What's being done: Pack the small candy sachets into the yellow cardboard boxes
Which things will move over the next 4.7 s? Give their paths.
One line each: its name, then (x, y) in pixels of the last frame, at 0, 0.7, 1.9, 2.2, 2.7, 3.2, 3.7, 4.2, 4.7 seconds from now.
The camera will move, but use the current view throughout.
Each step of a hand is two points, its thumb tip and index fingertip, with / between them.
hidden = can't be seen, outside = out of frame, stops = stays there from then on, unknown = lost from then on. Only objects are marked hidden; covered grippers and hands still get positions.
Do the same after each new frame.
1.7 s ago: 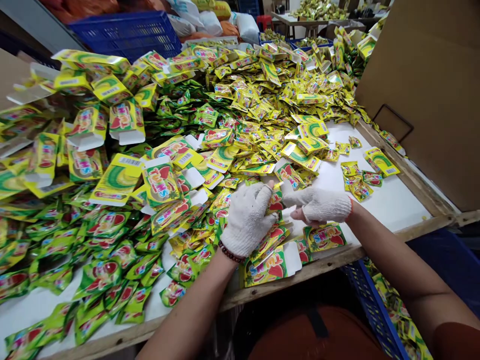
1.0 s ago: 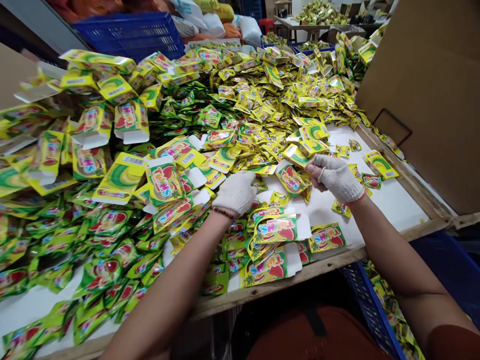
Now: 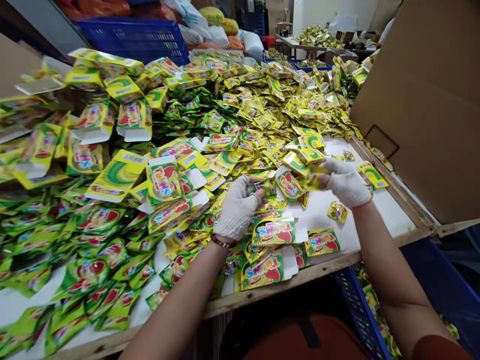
yellow watermelon-print candy box: hidden hidden (267, 193) (267, 198) (271, 203) (274, 205) stops
bunch of yellow candy sachets: (317, 178) (286, 190) (298, 181) (295, 187) (294, 191) (295, 190) (291, 186) (287, 186) (283, 186)
left hand: (268, 190)/(262, 184) (276, 190)/(271, 188) (271, 200)/(269, 174) (267, 205)/(270, 181) (270, 211)/(275, 191) (275, 212)/(279, 192) (277, 213)/(279, 194) (276, 210)/(277, 191) (275, 208)/(278, 188)
right hand: (315, 176)/(315, 173) (282, 199)/(276, 187) (296, 176)/(288, 166) (295, 183)/(291, 180) (294, 189)/(295, 192) (289, 195)/(295, 190) (290, 191)/(295, 191) (289, 193)/(283, 189) (292, 200)/(281, 200)

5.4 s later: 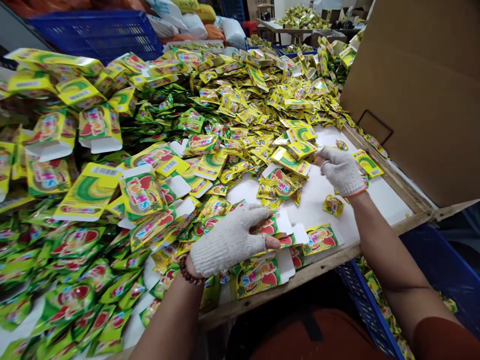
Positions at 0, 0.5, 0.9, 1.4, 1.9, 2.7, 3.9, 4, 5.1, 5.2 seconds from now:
bunch of yellow candy sachets: hidden (333, 196) (328, 190) (284, 188) (278, 196) (275, 187) (271, 192) (270, 193) (277, 192) (277, 190)
left hand: (277, 229)/(270, 221) (237, 170)/(241, 164) (246, 169)/(243, 166) (258, 192)/(262, 189) (277, 206)/(278, 208) (255, 191)/(245, 196) (268, 200)/(254, 197) (267, 199)/(254, 199) (271, 193)/(265, 202) (266, 192)/(262, 203)
right hand: (317, 165)/(312, 162) (324, 185)/(324, 180) (326, 182)/(328, 185) (289, 178)/(289, 179) (274, 191)/(282, 183) (280, 180)/(289, 177) (276, 194)/(275, 182) (277, 195)/(275, 184) (271, 192)/(270, 179) (272, 190)/(269, 181)

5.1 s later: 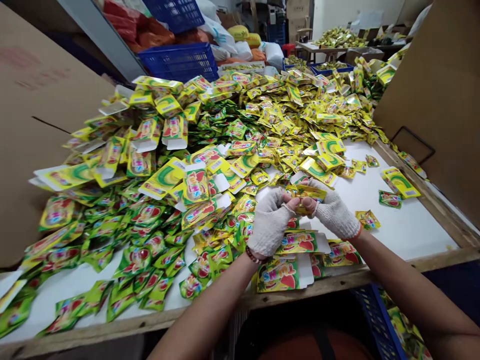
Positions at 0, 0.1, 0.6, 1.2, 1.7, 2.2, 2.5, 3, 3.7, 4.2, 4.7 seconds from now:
yellow watermelon-print candy box: (196, 185) (196, 185) (202, 185) (288, 202) (291, 206) (289, 204) (290, 203) (289, 205) (270, 194) (269, 179) (261, 219)
left hand: (300, 198)/(293, 206) (296, 197)/(290, 206) (218, 186)/(195, 174) (287, 213)/(288, 191) (287, 217)/(293, 194) (286, 215)/(289, 192) (285, 215)/(288, 193) (290, 217)/(289, 194) (259, 185)/(260, 181) (265, 182)/(263, 183) (267, 197)/(257, 209)
right hand: (301, 197)/(299, 185) (302, 196)/(299, 187) (298, 203)/(301, 196) (308, 188)/(306, 181) (308, 203)/(300, 200) (309, 195)/(307, 189) (303, 200)/(299, 203) (311, 196)/(309, 207) (329, 187)/(327, 185) (340, 187)/(339, 191) (293, 181)/(288, 179)

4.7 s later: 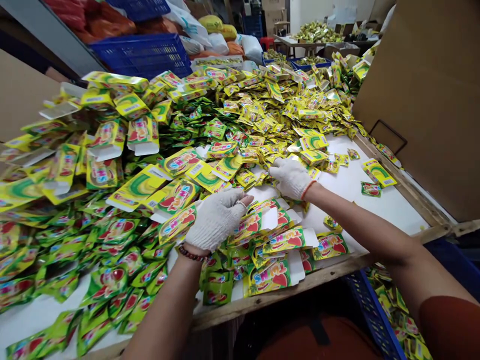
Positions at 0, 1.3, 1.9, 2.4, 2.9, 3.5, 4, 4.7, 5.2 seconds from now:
yellow watermelon-print candy box: (247, 222) (249, 223) (249, 223) hidden hidden hidden hidden (254, 219) (239, 203)
bunch of green candy sachets: hidden (279, 181) (297, 167) (295, 174) (287, 184) (287, 176) (279, 185) (290, 180) (292, 180)
left hand: (252, 198)/(243, 211) (282, 184)/(270, 192) (288, 194)/(279, 197) (294, 205)/(286, 206) unknown
right hand: (278, 180)/(274, 177) (282, 178)/(279, 179) (301, 164)/(297, 160) (298, 169)/(303, 171) (291, 174)/(291, 175) (294, 169)/(293, 171) (286, 177)/(295, 182) (285, 178)/(289, 177) (287, 174)/(291, 179)

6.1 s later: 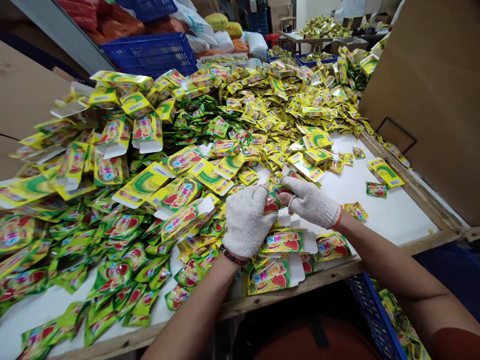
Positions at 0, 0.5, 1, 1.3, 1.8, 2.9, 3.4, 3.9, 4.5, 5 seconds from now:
yellow watermelon-print candy box: (283, 242) (283, 242) (283, 242) (283, 242) (283, 242) (283, 242) (289, 244) (298, 305) (297, 346) (304, 351)
yellow watermelon-print candy box: (269, 202) (267, 200) (270, 242) (281, 326) (303, 359) outside outside hidden hidden hidden
left hand: (270, 206)/(267, 188) (270, 206)/(268, 183) (269, 233)/(256, 208) (277, 323)/(258, 296) (297, 350)/(293, 337) (301, 355)/(302, 349) (293, 268)/(295, 251) (301, 344)/(299, 324) (286, 334)/(280, 326) (298, 341)/(281, 309)
right hand: (281, 194)/(282, 197) (280, 203)/(272, 204) (288, 215)/(286, 209) (294, 322)/(296, 291) (305, 341)/(311, 340) (312, 357)/outside (376, 281)/(346, 308) (295, 354)/(285, 284) (304, 332)/(300, 313) (306, 330)/(298, 309)

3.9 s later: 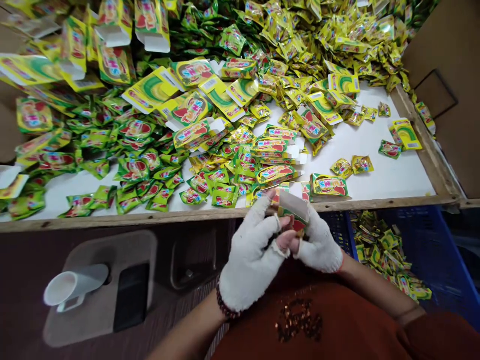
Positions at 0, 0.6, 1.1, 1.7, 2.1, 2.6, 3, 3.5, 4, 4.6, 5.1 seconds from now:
yellow watermelon-print candy box: (291, 212) (282, 247) (287, 249) (288, 253) (291, 251) (292, 252) (465, 278) hidden hidden hidden hidden
yellow watermelon-print candy box: (329, 186) (329, 186) (329, 186) (329, 186) (329, 186) (329, 186) (329, 186) (340, 175) (304, 229) (298, 250) (301, 252)
left hand: (288, 234)/(289, 223) (274, 239)/(270, 234) (283, 243)/(273, 225) (283, 250)/(282, 246) (288, 248)/(286, 228) (289, 247)/(295, 243) (305, 222)/(311, 211) (328, 188)/(335, 181) (296, 236)/(291, 208) (296, 244)/(290, 226) (295, 248)/(297, 218)
right hand: (282, 241)/(281, 200) (289, 241)/(288, 229) (292, 238)/(288, 226) (295, 238)/(288, 234) (296, 237)/(290, 237) (302, 250)/(291, 257) (378, 219)/(345, 234) (344, 213)/(343, 217) (313, 230)/(317, 215) (306, 236)/(301, 220) (307, 234)/(303, 236)

